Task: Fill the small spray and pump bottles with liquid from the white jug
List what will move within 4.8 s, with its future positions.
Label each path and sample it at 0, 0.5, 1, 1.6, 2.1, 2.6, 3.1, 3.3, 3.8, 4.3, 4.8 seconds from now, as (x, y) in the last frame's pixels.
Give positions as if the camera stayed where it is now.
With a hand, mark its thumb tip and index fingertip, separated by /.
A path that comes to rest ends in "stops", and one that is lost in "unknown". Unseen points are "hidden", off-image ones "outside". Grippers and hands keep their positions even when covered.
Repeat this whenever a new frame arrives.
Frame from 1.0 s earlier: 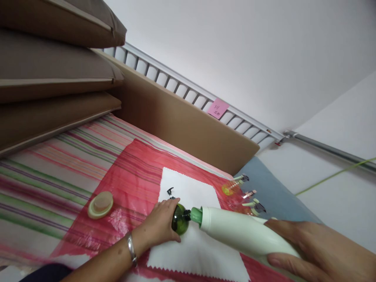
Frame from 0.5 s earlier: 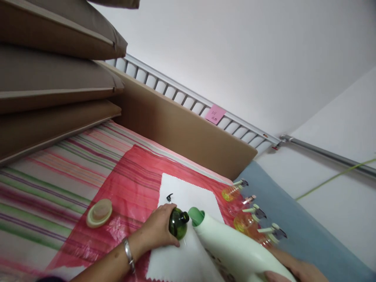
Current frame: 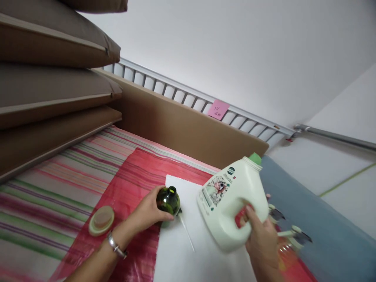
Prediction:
dark green round bottle: (168, 201) (166, 197) (167, 198) (166, 198) (181, 225) (181, 227) (182, 229) stops
black pump head with tube: (182, 218) (182, 218) (182, 218) (180, 206) (232, 206) (195, 212) (195, 217) (192, 218) stops
left hand: (172, 218)/(167, 188) (170, 211)/(166, 184) (169, 211)/(166, 184) (168, 210)/(164, 182) (183, 253)/(180, 206) (184, 255)/(181, 211) (186, 256)/(182, 212) (186, 256)/(182, 213) stops

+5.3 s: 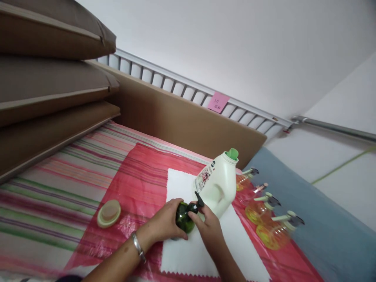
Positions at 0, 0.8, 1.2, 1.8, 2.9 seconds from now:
dark green round bottle: (184, 217) (186, 217) (186, 218) (194, 226) outside
black pump head with tube: (195, 206) (196, 208) (196, 208) (213, 222) outside
left hand: (189, 242)/(186, 202) (190, 242)/(187, 203) (191, 243)/(186, 203) (194, 247)/(191, 207) (187, 246)/(187, 225)
right hand: (192, 212)/(192, 204) (192, 211)/(191, 202) (190, 212)/(190, 203) (211, 213)/(209, 216) (304, 269)/(289, 265)

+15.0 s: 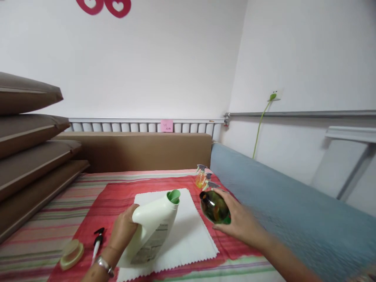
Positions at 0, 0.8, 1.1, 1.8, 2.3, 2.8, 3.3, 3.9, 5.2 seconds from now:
white detergent jug: (150, 230) (157, 228) (157, 228) (159, 227) (158, 226) (158, 227) (156, 229) (141, 211) (148, 204)
dark green round bottle: (215, 208) (198, 192) (198, 190) (195, 187) (192, 185) (194, 180) (191, 189) (192, 228) hidden
left hand: (136, 218)/(141, 212) (142, 215)/(146, 213) (143, 214)/(147, 213) (143, 214)/(148, 212) (142, 216)/(148, 214) (142, 218)/(147, 214) (140, 221)/(146, 216) (125, 211)/(125, 207) (108, 233)/(104, 233)
right hand: (217, 222)/(213, 190) (205, 201)/(189, 183) (208, 198)/(188, 184) (204, 192)/(186, 185) (190, 193)/(183, 189) (186, 196)/(179, 190) (196, 194)/(182, 189) (189, 229)/(195, 209) unknown

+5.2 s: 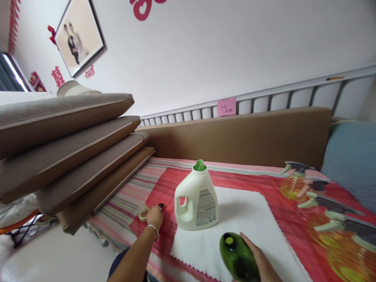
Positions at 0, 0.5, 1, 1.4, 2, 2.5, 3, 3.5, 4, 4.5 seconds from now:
dark green round bottle: hidden (232, 261) (233, 261) (236, 261) (240, 258) (240, 259) (241, 258) (241, 258) (242, 259) (243, 260)
black pump head with tube: (160, 208) (174, 196) (208, 204) (229, 232) (227, 227) (230, 230) (229, 231) (228, 230) (230, 231) (232, 232)
left hand: (166, 208)/(163, 206) (172, 196)/(169, 188) (209, 206)/(203, 196) (233, 242)/(230, 230) (232, 237)/(229, 227) (236, 241)/(234, 228) (235, 240)/(230, 223) (235, 243)/(227, 219) (237, 243)/(234, 226) (238, 245)/(230, 221)

